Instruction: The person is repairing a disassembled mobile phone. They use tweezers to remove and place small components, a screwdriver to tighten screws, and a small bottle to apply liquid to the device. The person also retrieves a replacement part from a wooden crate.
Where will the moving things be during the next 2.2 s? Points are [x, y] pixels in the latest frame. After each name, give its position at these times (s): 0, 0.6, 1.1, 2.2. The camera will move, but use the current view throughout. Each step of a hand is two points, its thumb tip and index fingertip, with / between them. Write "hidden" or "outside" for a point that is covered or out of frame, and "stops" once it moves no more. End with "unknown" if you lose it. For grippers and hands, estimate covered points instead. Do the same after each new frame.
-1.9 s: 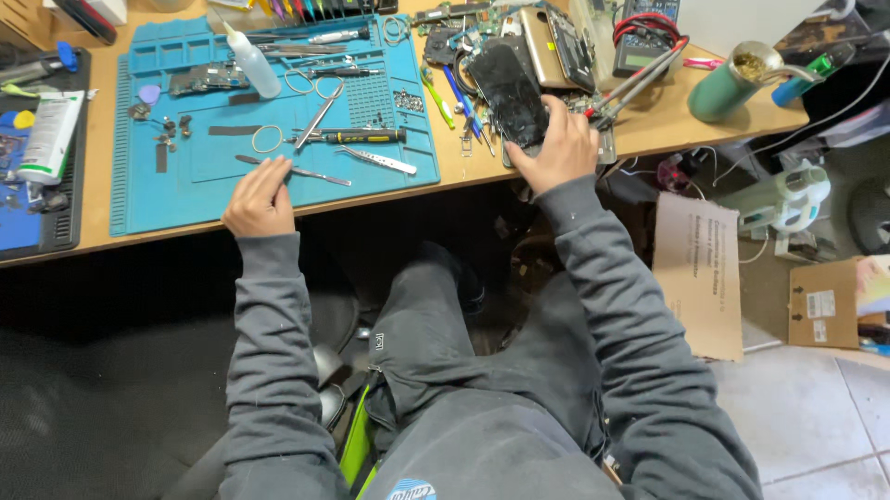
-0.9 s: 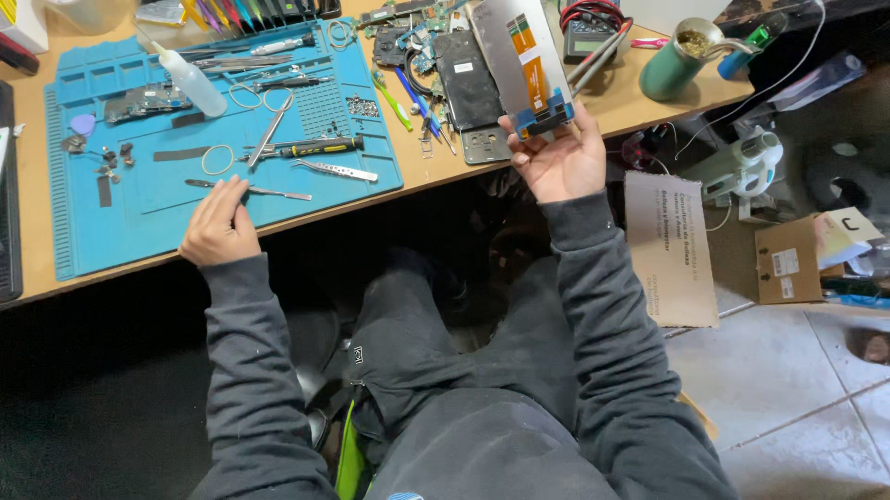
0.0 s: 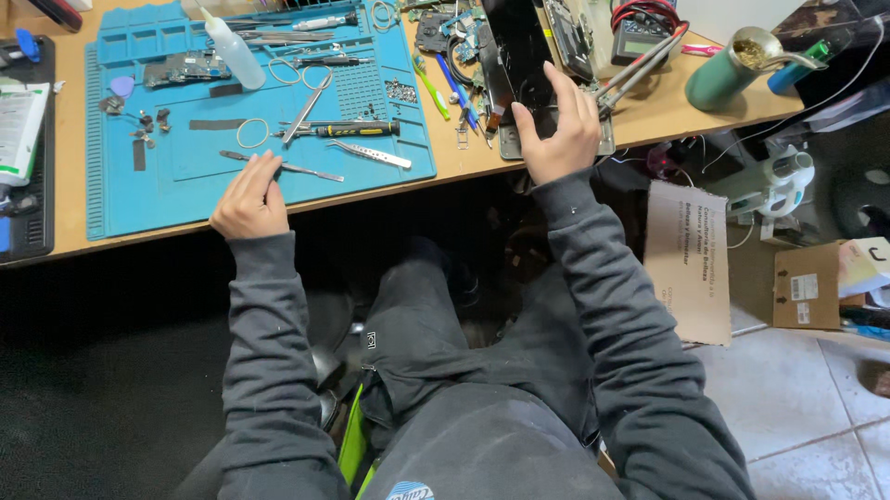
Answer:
cracked black phone screen: [519, 58] [592, 42] [509, 77] [500, 98]
left hand: [262, 181]/[281, 159] [263, 179]/[281, 157] [263, 181]/[281, 159] [474, 290]/[466, 259]
right hand: [522, 102]/[548, 68] [575, 81]/[628, 59] [512, 125]/[547, 81] [580, 373]/[592, 345]

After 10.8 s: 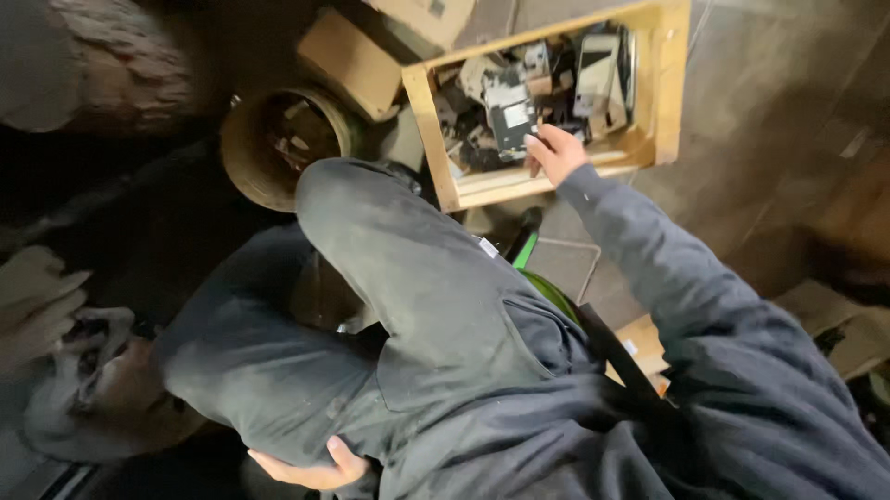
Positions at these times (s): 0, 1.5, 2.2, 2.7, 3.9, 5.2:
opened phone chassis: [513, 122] outside outside outside stops
right hand: [523, 142]/[531, 157] outside outside outside outside outside

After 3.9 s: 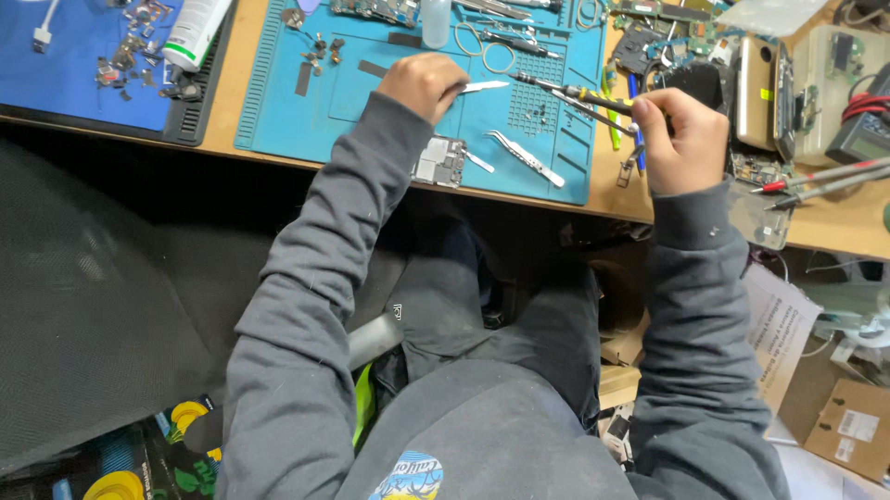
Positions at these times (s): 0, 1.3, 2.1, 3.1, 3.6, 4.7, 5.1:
opened phone chassis: [434, 161] [434, 161] [434, 161] [434, 161] [382, 130] stops
black and yellow screwdriver: [591, 99] [553, 88] [625, 94] [530, 92] [502, 89] stops
flat steel scalpel: [476, 87] [430, 77] stops
thin metal pry rod: [595, 114] [529, 128] [453, 89] [290, 87] stops
left hand: [463, 88]/[467, 83] [533, 79]/[543, 87] [436, 91]/[449, 90] [383, 110]/[385, 91] [464, 180]/[468, 157] [460, 175]/[465, 149] [462, 175]/[464, 145]
right hand: [635, 99]/[630, 112] [554, 135]/[547, 148] [619, 127]/[601, 137] [553, 85]/[587, 30] [515, 85]/[541, 48] [513, 77]/[541, 40] [511, 73]/[541, 38]

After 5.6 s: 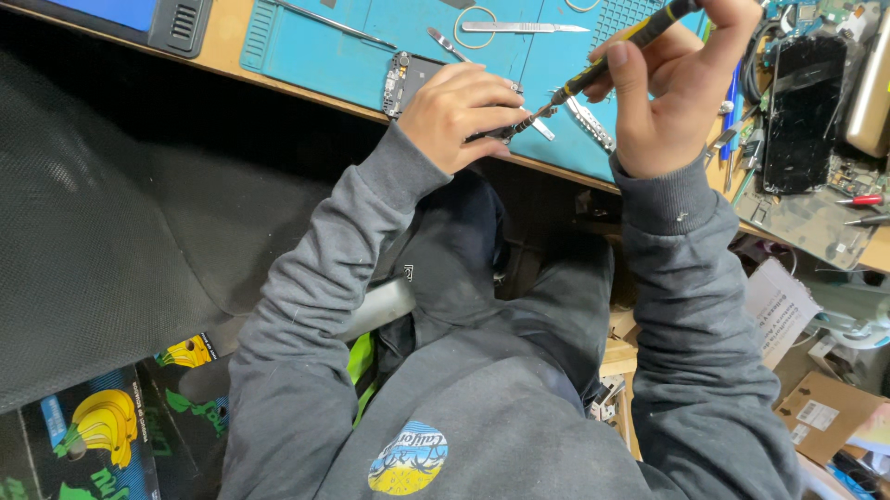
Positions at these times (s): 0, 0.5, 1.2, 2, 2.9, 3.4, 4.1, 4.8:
opened phone chassis: [439, 94] [442, 95] [445, 98] [446, 98] [447, 98] [448, 101] [451, 105] [511, 127]
black and yellow screwdriver: [612, 60] [561, 86] [566, 95] [575, 103] [572, 96] [575, 105] [634, 103] outside
left hand: [514, 150]/[525, 115] [512, 148]/[516, 123] [514, 156]/[518, 113] [517, 137]/[506, 127] [516, 150]/[503, 121] [521, 150]/[504, 124] [523, 153]/[509, 126] [570, 137]/[559, 137]
right hand: [623, 38]/outside [519, 73]/[581, 27] [566, 57]/[575, 24] [571, 62]/[585, 36] [552, 73]/[577, 29] [540, 89]/[578, 55] [615, 79]/[664, 34] [825, 309]/outside

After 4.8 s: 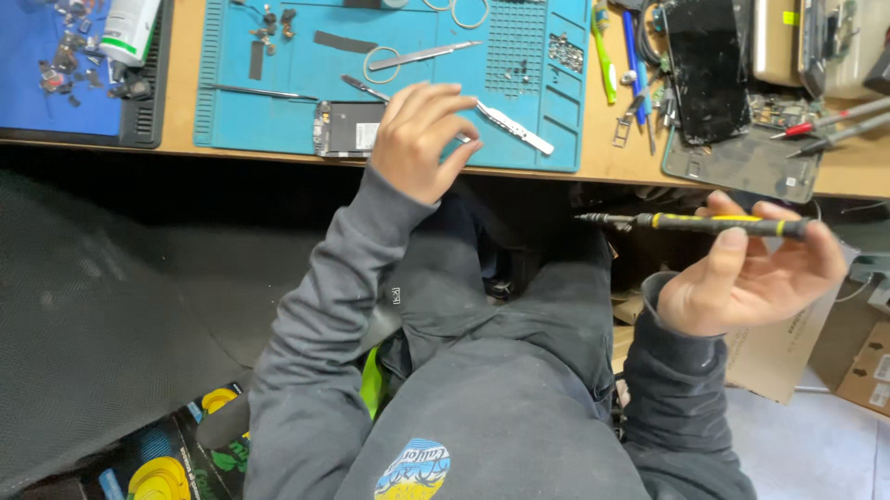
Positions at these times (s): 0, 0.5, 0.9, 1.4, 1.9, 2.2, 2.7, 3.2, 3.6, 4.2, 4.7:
opened phone chassis: [362, 131] [362, 131] [362, 131] [354, 119] [348, 88] [351, 81] [350, 77] [351, 85] [355, 81] [345, 65] [352, 63]
black and yellow screwdriver: [702, 224] [709, 265] [626, 215] [482, 103] [475, 48] [471, 52] [436, 28] stops
curved metal tweezers: [515, 128] [515, 128] [515, 128] [515, 128] [515, 128] [515, 128] [502, 111] [510, 114] [489, 141] stops
left hand: [479, 133]/[468, 135] [495, 87]/[499, 66] [383, 83]/[386, 82] [425, 160]/[402, 93] [425, 151]/[407, 90] [422, 146]/[407, 90] [422, 143]/[406, 90] [424, 148]/[407, 97] [425, 142]/[406, 95] [424, 124]/[414, 92] [428, 122]/[417, 90]
right hand: [742, 234]/[810, 235] [718, 262]/[776, 254] [681, 228]/[711, 231] [569, 139]/[574, 152] [569, 92]/[574, 102] [559, 99]/[566, 99] [486, 114]/[498, 99] [493, 105]/[497, 100] [473, 128]/[468, 119] [445, 135]/[457, 137] [454, 129]/[472, 143]

